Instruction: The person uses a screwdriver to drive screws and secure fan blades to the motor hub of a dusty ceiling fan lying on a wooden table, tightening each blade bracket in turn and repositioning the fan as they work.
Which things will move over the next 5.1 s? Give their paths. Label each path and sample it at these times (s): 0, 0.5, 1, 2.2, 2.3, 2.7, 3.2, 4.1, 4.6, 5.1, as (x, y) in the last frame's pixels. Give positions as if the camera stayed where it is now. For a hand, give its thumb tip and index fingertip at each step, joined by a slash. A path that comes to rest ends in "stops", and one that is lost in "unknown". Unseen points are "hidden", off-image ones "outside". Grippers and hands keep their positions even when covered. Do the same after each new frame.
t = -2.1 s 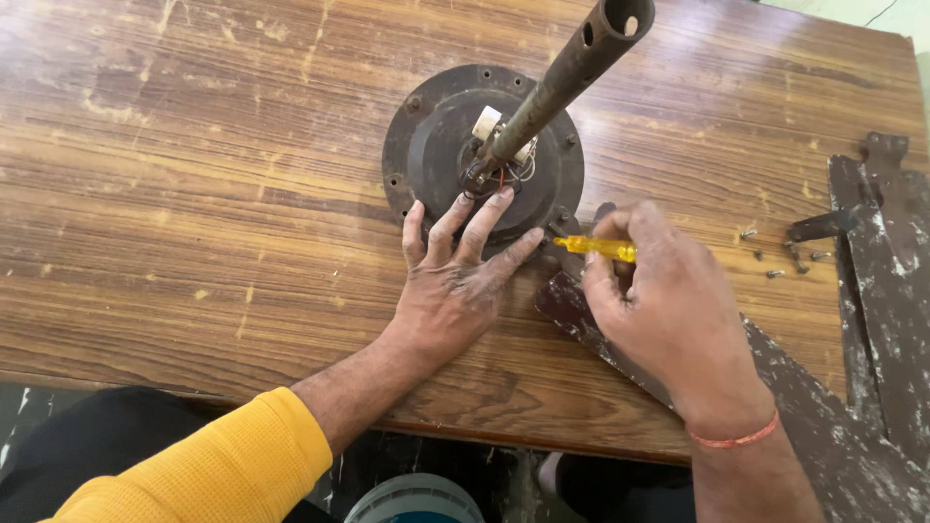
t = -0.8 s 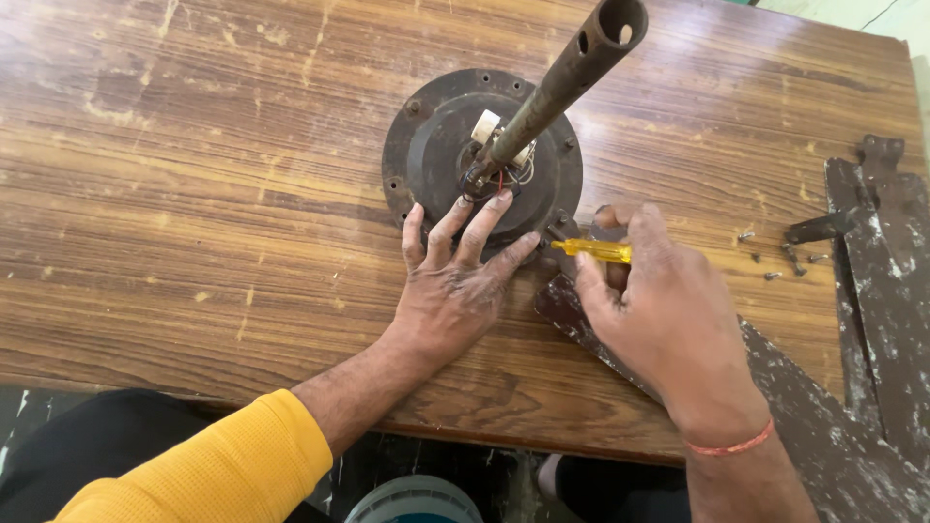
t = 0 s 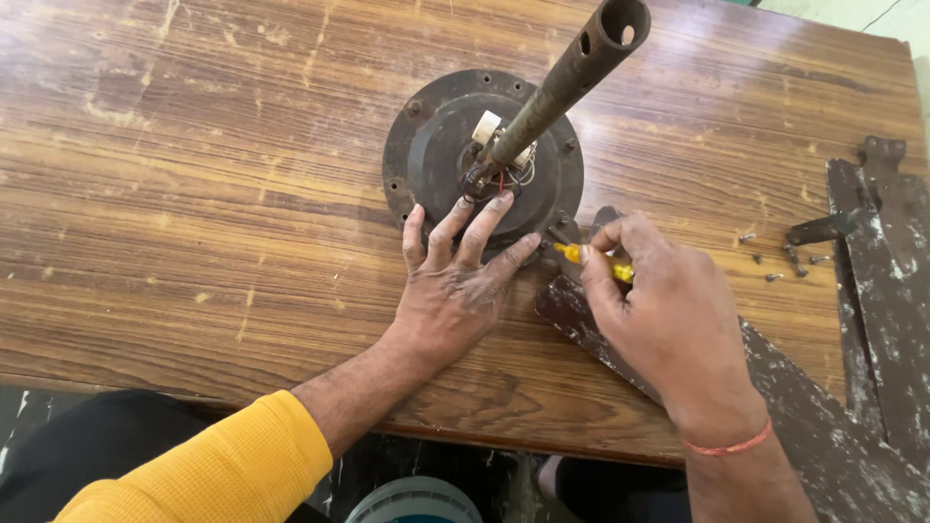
yellow screwdriver: (584, 256) (587, 262) (592, 253) (601, 231) (627, 206) (609, 202) (616, 206) (604, 212) (599, 225) (612, 228)
right hand: (584, 252)/(600, 245) (579, 271)/(593, 252) (586, 246)/(603, 238) (603, 222)/(619, 224) (624, 209)/(646, 200) (602, 212)/(617, 188) (628, 216)/(644, 156) (615, 223)/(614, 169) (601, 211)/(617, 211) (629, 216)/(641, 227)

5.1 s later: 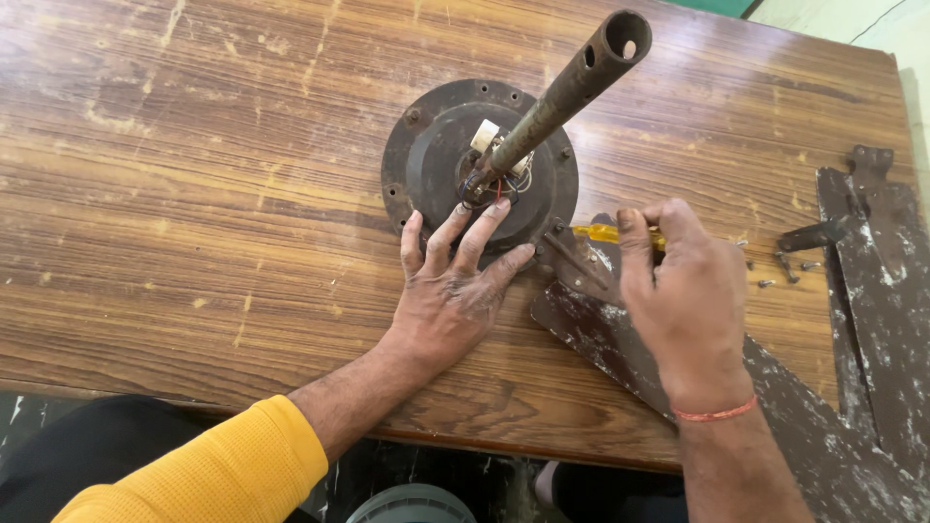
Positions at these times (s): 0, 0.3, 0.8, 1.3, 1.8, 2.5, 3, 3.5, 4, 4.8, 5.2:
yellow screwdriver: (609, 234) (610, 235) (604, 236) (608, 237) (600, 239) (604, 239) (602, 240) (598, 239) (596, 247) (622, 243) (569, 295)
left hand: (503, 281)/(525, 258) (500, 280)/(524, 258) (495, 278)/(525, 256) (502, 279)/(524, 256) (500, 279)/(524, 257) (496, 279)/(525, 255) (496, 278)/(524, 256) (497, 278)/(524, 256) (498, 280)/(523, 255) (513, 282)/(526, 246) (467, 233)/(467, 209)
right hand: (626, 223)/(637, 233) (618, 244)/(635, 230) (606, 243)/(614, 235) (608, 242)/(621, 221) (606, 230)/(624, 226) (603, 246)/(613, 223) (600, 241)/(620, 230) (603, 230)/(627, 235) (590, 249)/(599, 232) (609, 236)/(622, 229) (559, 311)/(567, 332)

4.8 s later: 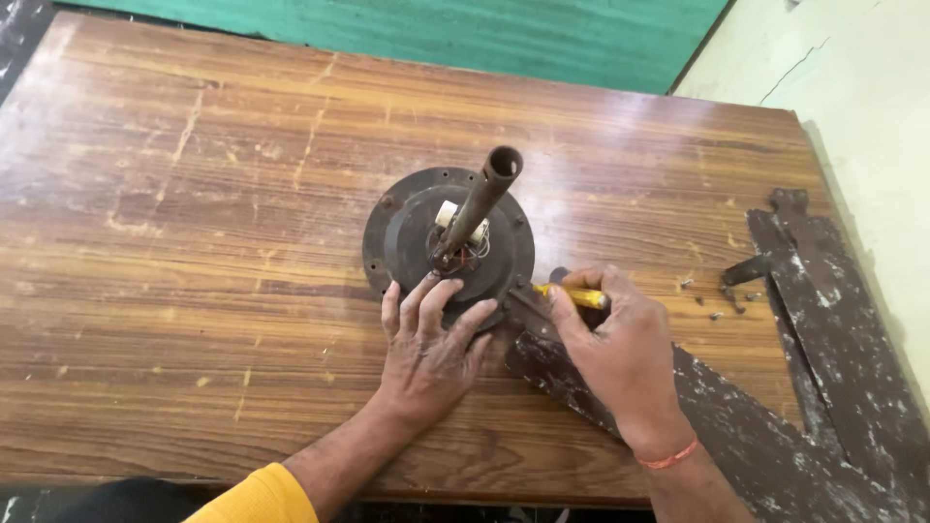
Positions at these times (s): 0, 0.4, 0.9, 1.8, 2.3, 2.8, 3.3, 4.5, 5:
yellow screwdriver: (570, 295) (536, 346) (510, 384) (576, 296) (563, 303) (533, 308) (526, 307) (845, 301) (858, 323)
dusty brown fan blade: (705, 421) (717, 421) (693, 412) (773, 162) (676, 95) (578, 68) (510, 65) (465, 66) (454, 57)
dusty brown fan blade: (843, 341) (843, 341) (843, 341) (843, 341) (843, 341) (843, 341) (843, 341) (843, 341) (850, 373)
left hand: (486, 338)/(491, 305) (440, 298)/(437, 278) (415, 268)/(418, 227) (438, 293)/(403, 247) (440, 311)/(421, 263) (449, 315)/(445, 269) (461, 322)/(452, 272) (475, 318)/(452, 262) (469, 326)/(453, 266)
right hand: (557, 291)/(568, 283) (528, 361)/(539, 380) (503, 398)/(505, 371) (568, 296)/(568, 276) (552, 300)/(553, 282) (522, 311)/(523, 284) (515, 312)/(518, 285) (764, 303)/(843, 274) (781, 340)/(859, 304)

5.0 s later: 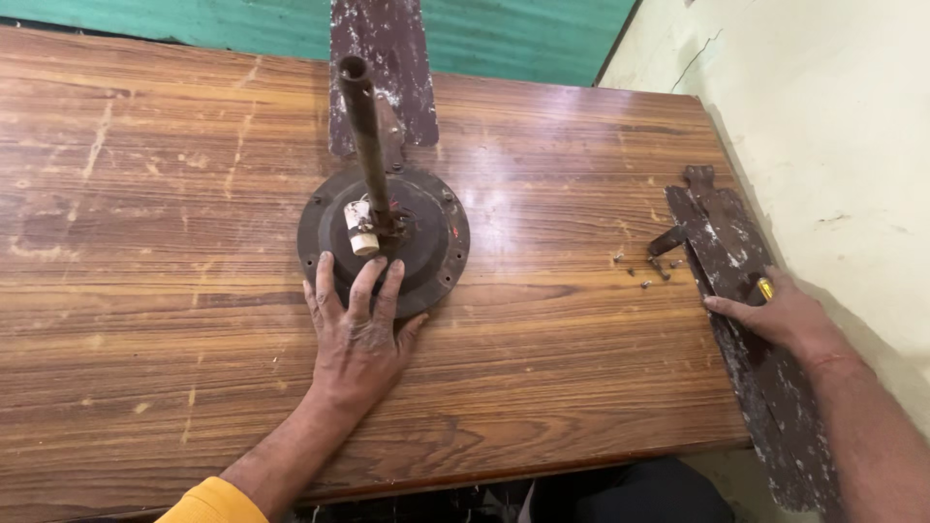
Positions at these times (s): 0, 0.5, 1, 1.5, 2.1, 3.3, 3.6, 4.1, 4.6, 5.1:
yellow screwdriver: (766, 289) (784, 286) (693, 329) (590, 338) (542, 321) (534, 326) stops
dusty brown fan blade: (382, 61) (379, 56) (387, 80) stops
dusty brown fan blade: (763, 334) (772, 342) (676, 363) (611, 370) (601, 350) (598, 350) (598, 350) (599, 352) stops
left hand: (422, 322)/(401, 264) (426, 323)/(407, 270) (430, 324)/(408, 269) (432, 321)/(403, 269) (433, 321)/(406, 273) (432, 318)/(439, 283) stops
right hand: (706, 311)/(766, 273) (730, 308)/(783, 277) (639, 382)/(680, 291) (555, 403)/(569, 299) (501, 384)/(536, 284) (503, 391)/(525, 290) (503, 391)/(524, 287) (501, 387)/(523, 288) (498, 386)/(521, 283) (494, 383)/(527, 287)

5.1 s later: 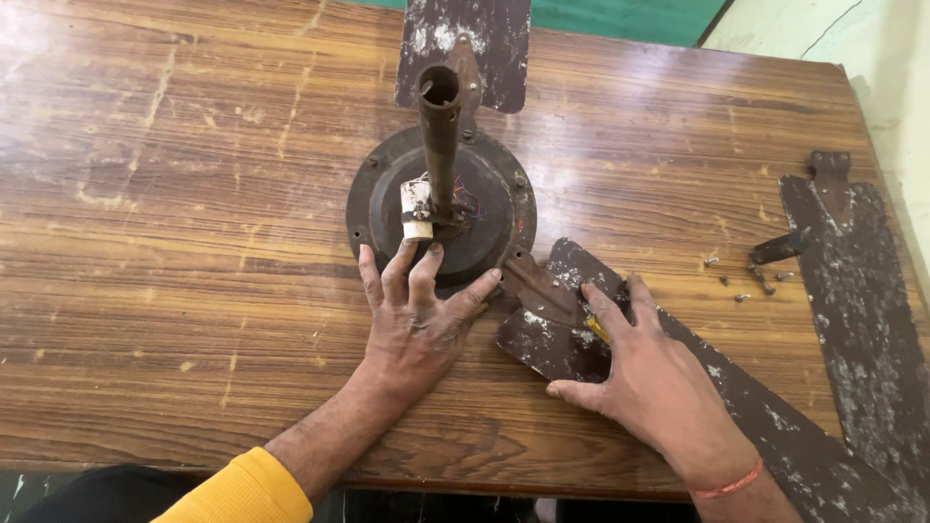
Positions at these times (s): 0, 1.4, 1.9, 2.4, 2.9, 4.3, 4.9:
yellow screwdriver: (596, 328) (487, 410) stops
small metal screw: (743, 296) (743, 296) (734, 291) (571, 243) (521, 249) (509, 255) (513, 255)
right hand: (549, 393)/(596, 286) (605, 282)/(614, 275) (730, 295)/(741, 285) (579, 239)/(582, 245) (531, 257)/(529, 238) (521, 263)/(514, 246) (514, 269)/(516, 238)

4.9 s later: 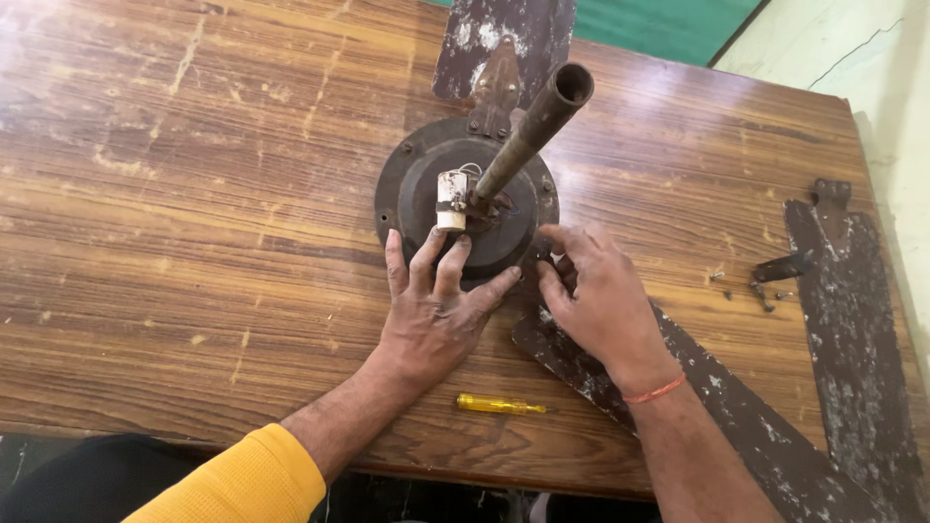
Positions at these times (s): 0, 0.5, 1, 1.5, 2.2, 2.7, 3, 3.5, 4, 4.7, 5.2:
small metal screw: (716, 276) (716, 276) (716, 276) (705, 273) (532, 269) (530, 271) stops
right hand: (542, 267)/(545, 237) (532, 262)/(553, 261) (590, 230)/(602, 238) (706, 267)/(709, 261) (541, 272)/(535, 255) (537, 277)/(541, 262) (535, 283)/(537, 266) (529, 286)/(530, 269) (525, 286)/(522, 268) (536, 286)/(538, 271) (534, 286)/(539, 274)

